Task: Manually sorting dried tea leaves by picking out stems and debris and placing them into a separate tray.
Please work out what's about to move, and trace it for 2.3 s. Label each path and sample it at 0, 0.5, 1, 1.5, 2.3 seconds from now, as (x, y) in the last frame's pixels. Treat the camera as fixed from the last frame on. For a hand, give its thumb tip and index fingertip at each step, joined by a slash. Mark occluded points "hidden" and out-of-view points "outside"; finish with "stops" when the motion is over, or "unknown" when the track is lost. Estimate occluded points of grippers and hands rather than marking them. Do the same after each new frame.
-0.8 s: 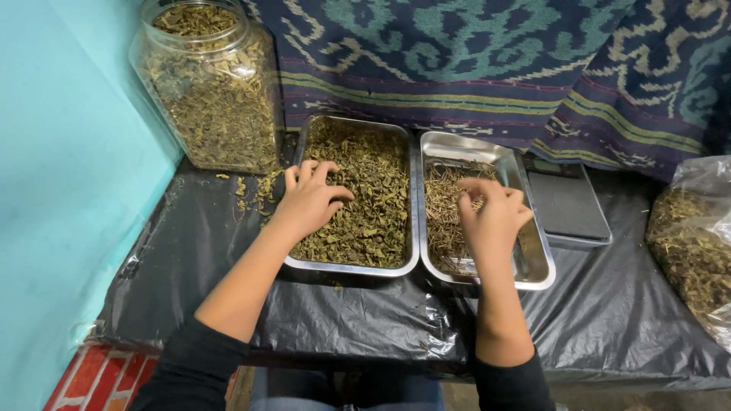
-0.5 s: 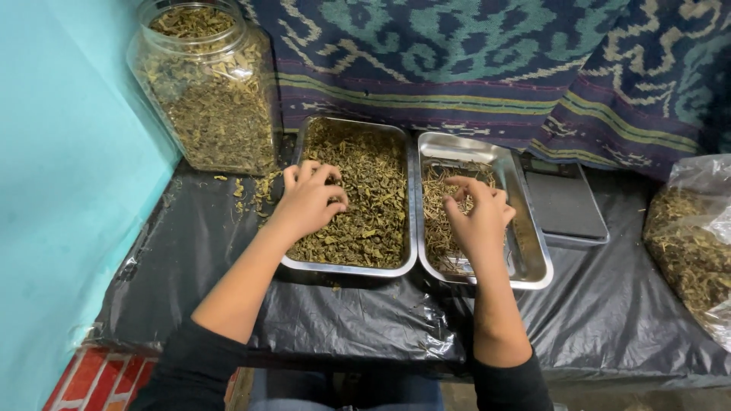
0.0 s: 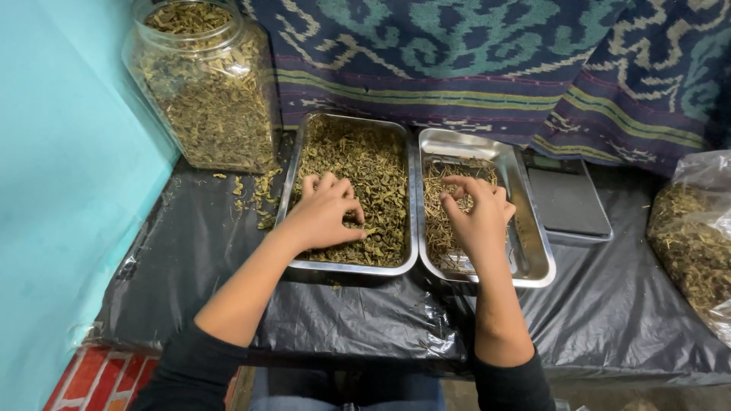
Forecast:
left hand: (365, 232)/(355, 225) (355, 209)/(354, 209) (364, 216)/(366, 216) (338, 240)/(346, 219) (339, 227)/(343, 220)
right hand: (442, 198)/(444, 186) (437, 199)/(438, 185) (378, 220)/(378, 215) (469, 198)/(490, 167) (452, 197)/(460, 172)

